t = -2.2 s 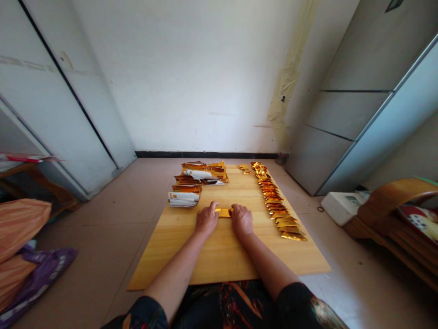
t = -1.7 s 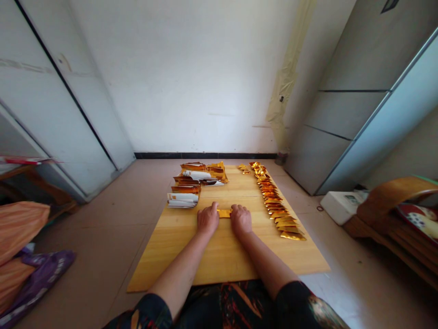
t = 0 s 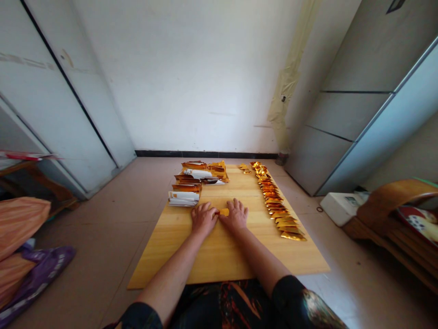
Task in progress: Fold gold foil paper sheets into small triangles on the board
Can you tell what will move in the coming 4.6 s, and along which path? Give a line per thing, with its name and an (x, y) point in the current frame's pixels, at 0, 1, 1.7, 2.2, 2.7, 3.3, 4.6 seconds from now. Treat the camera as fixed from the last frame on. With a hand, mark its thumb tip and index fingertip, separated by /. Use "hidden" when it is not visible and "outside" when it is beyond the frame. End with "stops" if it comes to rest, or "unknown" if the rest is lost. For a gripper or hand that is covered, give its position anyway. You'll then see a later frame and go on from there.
right hand: (221, 214)/(227, 203) (240, 214)/(236, 205) (239, 214)/(234, 210) (237, 214)/(234, 215) (237, 216)/(233, 216) (236, 214)/(234, 214) (238, 211)/(237, 212)

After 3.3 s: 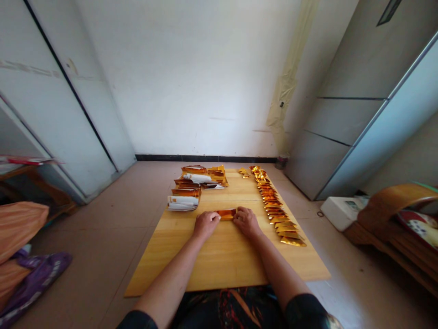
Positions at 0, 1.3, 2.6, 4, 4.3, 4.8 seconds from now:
left hand: (218, 217)/(220, 220) (217, 215)/(219, 216) (213, 223)/(220, 224) (212, 224)/(220, 225) (219, 219)/(217, 222) (215, 216)/(214, 216)
right hand: (235, 219)/(233, 219) (237, 215)/(237, 217) (223, 220)/(231, 214) (232, 213)/(228, 211) (228, 216)/(225, 216) (224, 220)/(224, 215)

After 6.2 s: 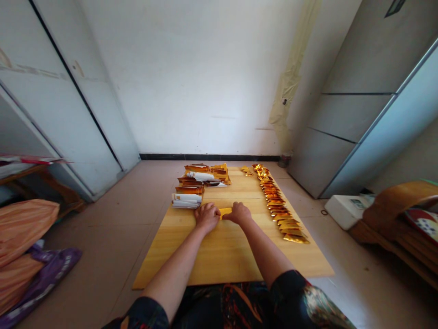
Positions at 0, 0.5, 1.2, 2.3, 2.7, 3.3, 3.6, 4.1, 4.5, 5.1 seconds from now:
left hand: (218, 216)/(219, 216) (216, 219)/(219, 216) (216, 219)/(219, 217) (215, 217)/(220, 219) (218, 219)/(220, 220) (217, 218)/(216, 213) (217, 218)/(216, 207) (214, 220)/(220, 218) (215, 225)/(221, 222) (220, 230)/(222, 225)
right hand: (223, 218)/(234, 207) (225, 220)/(234, 207) (234, 219)/(234, 212) (235, 218)/(233, 218) (236, 216)/(236, 214) (236, 215)/(232, 215) (235, 216)/(232, 215) (237, 222)/(233, 222) (237, 225)/(236, 226) (228, 217)/(229, 206)

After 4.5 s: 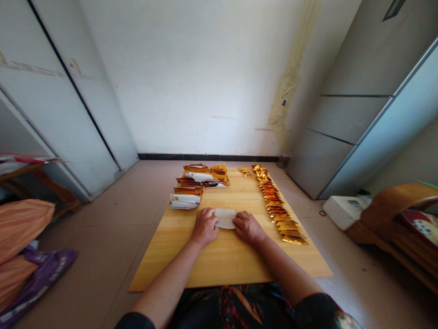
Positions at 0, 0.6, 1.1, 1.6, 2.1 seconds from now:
right hand: (236, 226)/(235, 227) (227, 217)/(227, 207) (231, 219)/(231, 208) (231, 214)/(228, 204) (228, 216)/(225, 214)

